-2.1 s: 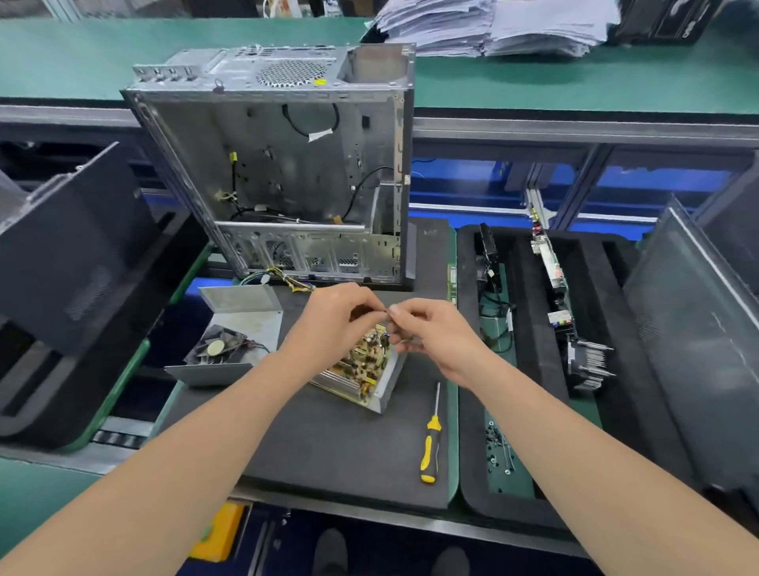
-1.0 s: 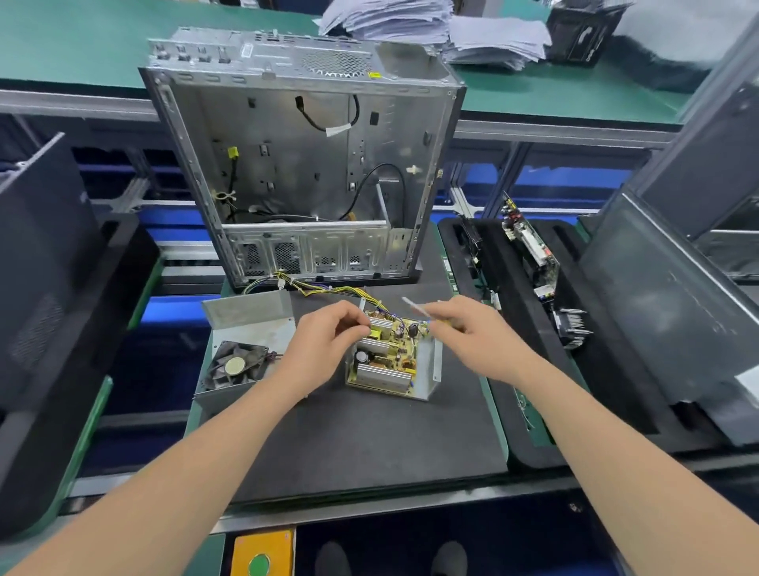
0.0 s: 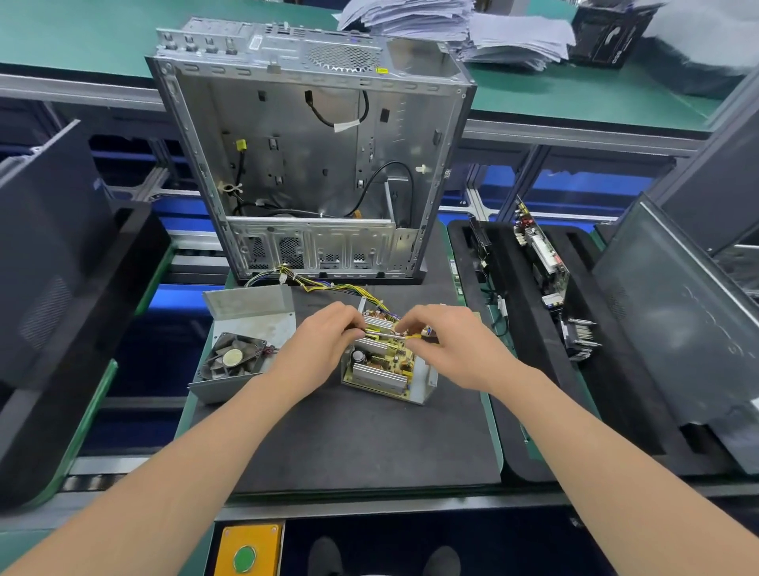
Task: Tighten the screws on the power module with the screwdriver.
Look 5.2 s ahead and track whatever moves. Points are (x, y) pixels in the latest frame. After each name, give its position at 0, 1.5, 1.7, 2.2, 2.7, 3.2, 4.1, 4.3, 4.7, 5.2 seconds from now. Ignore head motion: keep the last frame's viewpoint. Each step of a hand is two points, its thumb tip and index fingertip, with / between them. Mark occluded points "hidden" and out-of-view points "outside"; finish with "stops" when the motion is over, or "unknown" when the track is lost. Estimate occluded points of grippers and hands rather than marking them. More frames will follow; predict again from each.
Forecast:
yellow and black screwdriver: (415, 336) (428, 310) (427, 312) (429, 314) (427, 315) (430, 313) (453, 323) (443, 339) (437, 346) (430, 350)
left hand: (357, 329)/(359, 329) (349, 381)/(341, 327) (351, 397)/(351, 347) (384, 364)/(360, 343) (378, 362)/(360, 345) (390, 368)/(357, 344) (371, 377)/(371, 368) (368, 375)/(365, 372) stops
right hand: (409, 337)/(396, 331) (424, 299)/(437, 303) (426, 301)/(439, 305) (430, 300)/(443, 306) (429, 300)/(442, 305) (432, 300)/(445, 305) (457, 314)/(465, 307) (444, 329)/(451, 321) (431, 349)/(434, 342) (425, 355)/(429, 349)

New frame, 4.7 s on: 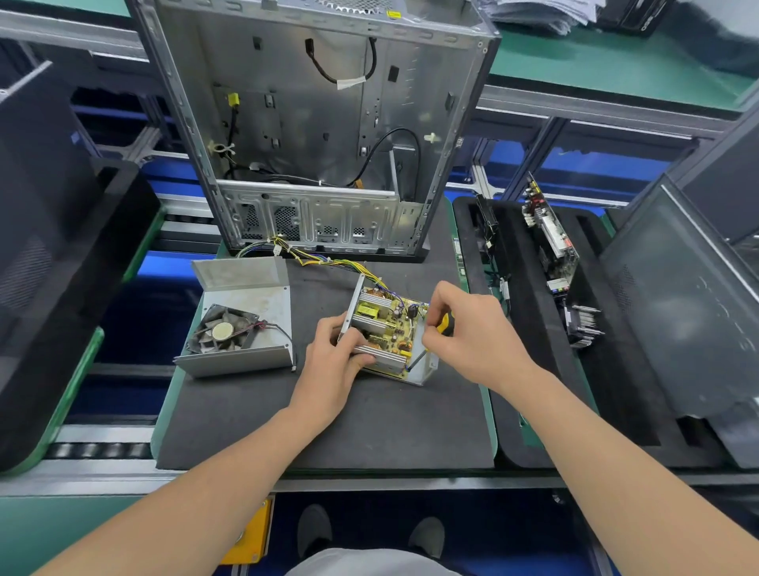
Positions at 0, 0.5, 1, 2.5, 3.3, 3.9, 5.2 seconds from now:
yellow and black screwdriver: (440, 330) (433, 333) (431, 334) (416, 338) (411, 345) (419, 342) (417, 350)
left hand: (365, 355)/(357, 350) (363, 352)/(356, 349) (364, 355)/(356, 350) (366, 356)/(360, 350) (428, 367)/(409, 339) (424, 365)/(421, 350) (414, 364)/(419, 360)
right hand: (432, 331)/(436, 324) (425, 337)/(429, 332) (423, 338)/(427, 332) (413, 345)/(411, 335) (409, 319)/(431, 333) (413, 340)/(417, 341) (417, 325)/(433, 337)

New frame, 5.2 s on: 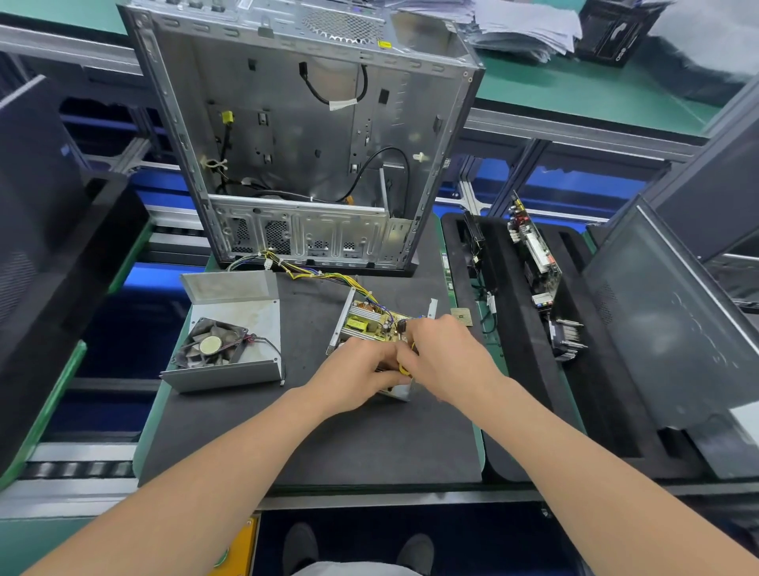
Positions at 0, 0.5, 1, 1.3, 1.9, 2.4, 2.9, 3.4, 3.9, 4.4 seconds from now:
right hand: (405, 339)/(421, 351) (411, 360)/(407, 359) (404, 338)/(418, 343) (404, 369)/(398, 361) (404, 342)/(414, 344) (413, 364)/(402, 364) (400, 353)/(399, 354) (404, 368)/(397, 364) (407, 367)/(400, 362) (405, 362)/(403, 362)

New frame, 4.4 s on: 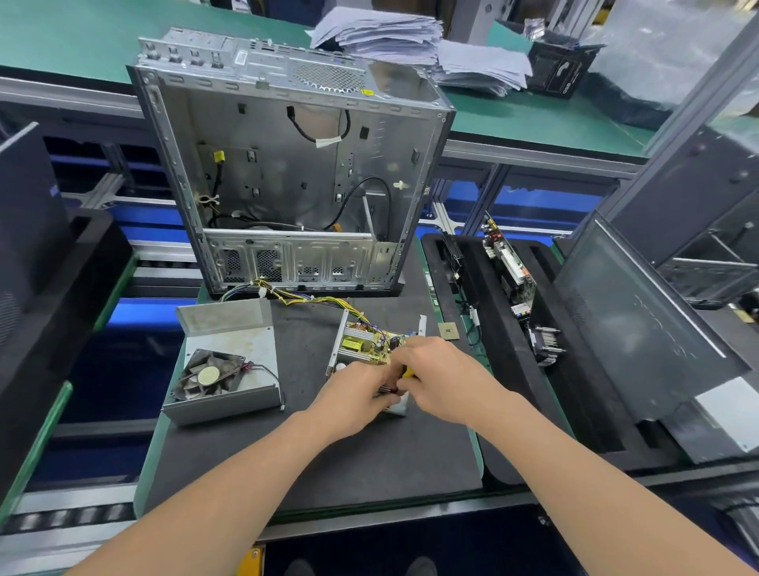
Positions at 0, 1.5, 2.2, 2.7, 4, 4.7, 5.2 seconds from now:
yellow and black screwdriver: (407, 374) (467, 327) (452, 313) (474, 330) (455, 412) stops
left hand: (396, 396)/(393, 390) (339, 385)/(342, 382) (369, 381)/(377, 379) (362, 349)/(379, 352) (478, 383)/(479, 362) stops
right hand: (402, 376)/(400, 375) (453, 332)/(462, 327) (436, 309)/(439, 317) (455, 336)/(453, 334) (533, 375)/(516, 371) (490, 384)/(481, 382) (495, 386)/(487, 383)

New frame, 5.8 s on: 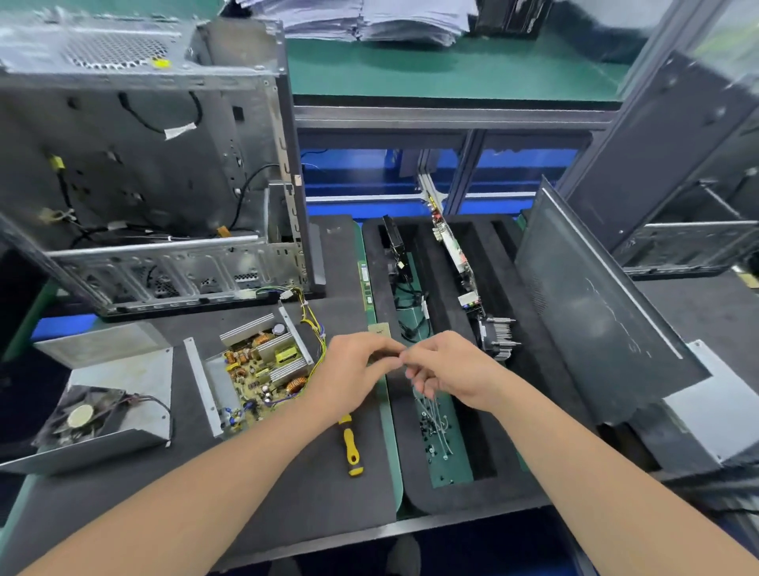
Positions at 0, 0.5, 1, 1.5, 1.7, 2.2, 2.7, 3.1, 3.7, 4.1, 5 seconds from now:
yellow and black screwdriver: (350, 437) (350, 437) (359, 379) (296, 361) (295, 364) (294, 364) (295, 361) (307, 357) (304, 374) (297, 379) (284, 384)
left hand: (398, 359)/(405, 351) (314, 346)/(310, 349) (258, 352)/(255, 354) (247, 359)/(239, 359) (241, 358)/(234, 358) (244, 361)/(237, 360) (247, 373)/(235, 363) (249, 442)/(251, 437) (251, 434)/(245, 429) (251, 433)/(249, 426) (255, 437)/(253, 433)
right hand: (401, 361)/(401, 375) (348, 381)/(357, 388) (356, 371)/(360, 377) (312, 361)/(293, 347) (311, 363)/(291, 351) (310, 362)/(291, 348) (309, 342)/(305, 350) (319, 339)/(315, 348) (309, 357)/(310, 366) (300, 360)/(301, 370) (281, 372)/(284, 375)

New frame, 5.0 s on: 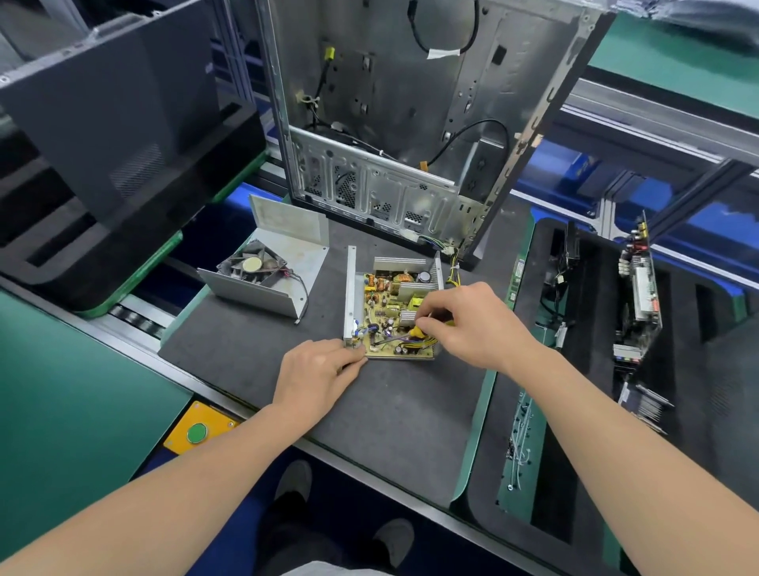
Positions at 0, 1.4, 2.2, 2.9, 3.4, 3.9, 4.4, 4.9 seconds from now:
left hand: (362, 359)/(362, 355) (363, 339)/(367, 333) (378, 363)/(366, 348) (372, 352)/(371, 345) (369, 351)/(369, 345) (359, 360)/(361, 349) (355, 360)/(364, 343) (352, 368)/(360, 344)
right hand: (419, 317)/(418, 322) (389, 327)/(384, 333) (413, 320)/(412, 327) (415, 314)/(414, 319) (408, 316)/(406, 320) (407, 329)/(387, 337) (396, 328)/(382, 331) (386, 326)/(378, 330)

